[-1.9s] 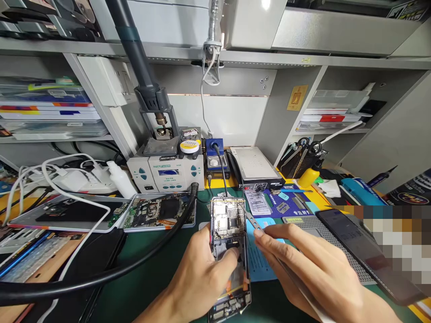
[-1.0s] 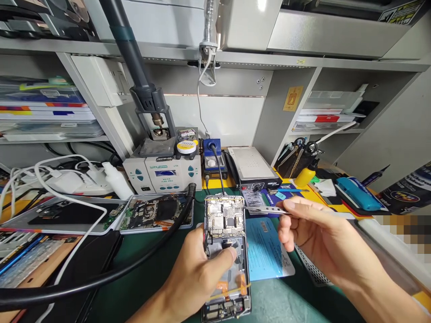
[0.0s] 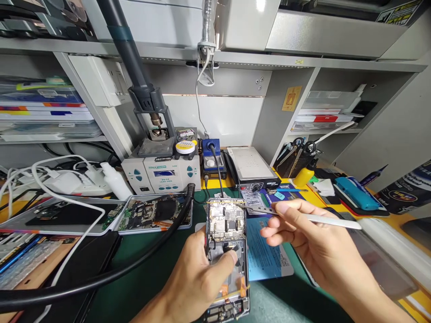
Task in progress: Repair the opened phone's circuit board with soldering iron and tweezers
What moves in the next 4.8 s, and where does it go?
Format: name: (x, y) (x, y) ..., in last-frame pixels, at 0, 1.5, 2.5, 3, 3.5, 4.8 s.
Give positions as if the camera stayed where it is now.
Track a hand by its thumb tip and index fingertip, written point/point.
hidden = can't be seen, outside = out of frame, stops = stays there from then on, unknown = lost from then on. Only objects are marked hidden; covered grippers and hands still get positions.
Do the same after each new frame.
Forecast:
metal tweezers: (300, 216) (296, 209) (308, 228) (290, 203) (286, 190) (294, 214)
left hand: (237, 248)/(235, 250) (237, 246)/(235, 243) (239, 245)/(234, 242) (235, 248)/(235, 237) unknown
right hand: (279, 205)/(273, 212) (279, 200)/(273, 207) (268, 219)/(262, 212) (272, 193)/(267, 201) (268, 188)/(270, 194) (280, 212)/(274, 211)

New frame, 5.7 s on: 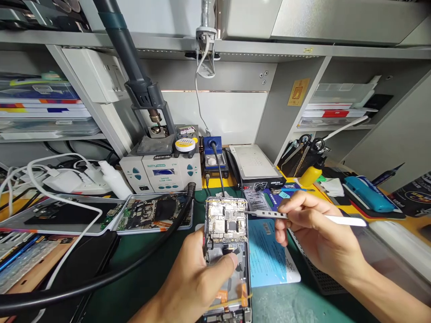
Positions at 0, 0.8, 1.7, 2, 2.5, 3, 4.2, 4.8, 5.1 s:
opened phone with exposed circuit board: (227, 258) (227, 259) (227, 260) (228, 251) (222, 259) hidden (233, 277) stops
metal tweezers: (305, 217) (303, 217) (305, 211) (303, 212) (289, 213) (289, 212) (289, 213) (297, 212) (295, 214)
hot air gun with black hose: (127, 56) (127, 56) (127, 56) (127, 56) (127, 56) (127, 56) outside (256, 119) (267, 149)
left hand: (243, 251)/(250, 245) (245, 252)/(251, 247) (243, 253)/(247, 250) (254, 261)/(248, 238) (234, 255)/(221, 238) unknown
right hand: (289, 213)/(287, 214) (286, 214)/(285, 216) (297, 207)/(293, 208) (292, 211)/(289, 211) (277, 196)/(284, 209) (276, 210)/(281, 212) (281, 211)/(285, 215) stops

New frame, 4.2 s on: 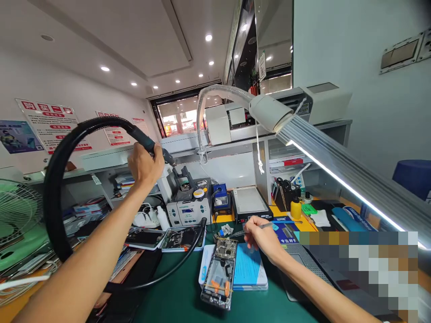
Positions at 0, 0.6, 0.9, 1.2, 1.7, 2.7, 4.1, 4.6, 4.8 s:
metal tweezers: (251, 230) (256, 230) (255, 230) (254, 233) (252, 233) (249, 238) stops
hot air gun with black hose: (152, 147) (204, 188) (217, 194) (218, 197) (218, 202) (221, 206) stops
left hand: (159, 147)/(151, 144) (212, 186)/(211, 186) (229, 186)/(225, 196) (231, 190)/(225, 199) (232, 195)/(225, 204) (233, 199)/(228, 209) stops
right hand: (246, 229)/(249, 232) (247, 229)/(251, 232) (247, 229)/(250, 233) (246, 231)/(250, 235) (244, 233)/(247, 235) (243, 238)/(243, 240) stops

